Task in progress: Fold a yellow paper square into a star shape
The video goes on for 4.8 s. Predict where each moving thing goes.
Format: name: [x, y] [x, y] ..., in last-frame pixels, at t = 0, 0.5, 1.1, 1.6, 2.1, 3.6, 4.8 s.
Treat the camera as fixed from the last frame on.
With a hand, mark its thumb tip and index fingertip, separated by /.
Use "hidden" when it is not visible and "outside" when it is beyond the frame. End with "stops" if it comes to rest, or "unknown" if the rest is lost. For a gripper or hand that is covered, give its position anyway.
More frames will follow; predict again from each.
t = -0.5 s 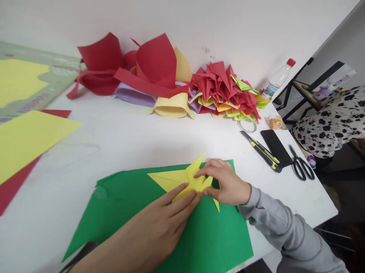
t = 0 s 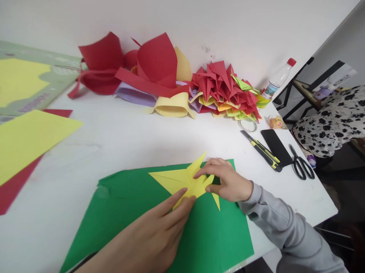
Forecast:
left hand: [178, 241]/[184, 231] [181, 238]/[179, 235] [182, 205]/[199, 199] [175, 210]/[199, 198] [172, 211]/[201, 196] [172, 213]/[195, 202] [175, 211]/[196, 200]
right hand: [205, 190]/[193, 179] [204, 190]/[193, 179] [205, 181]/[196, 170] [204, 178]/[200, 176] [207, 175]/[203, 179] [209, 181]/[203, 177] [199, 192]/[199, 192]

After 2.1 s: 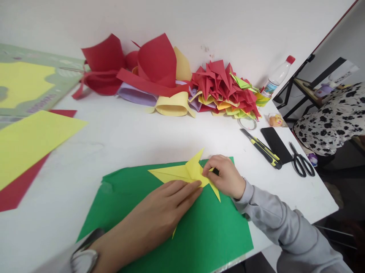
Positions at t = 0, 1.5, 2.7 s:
left hand: [173, 207]/[201, 193] [172, 208]/[195, 198] [175, 206]/[196, 196]
right hand: [207, 173]/[203, 176] [208, 178]/[203, 174] [199, 189]/[199, 189]

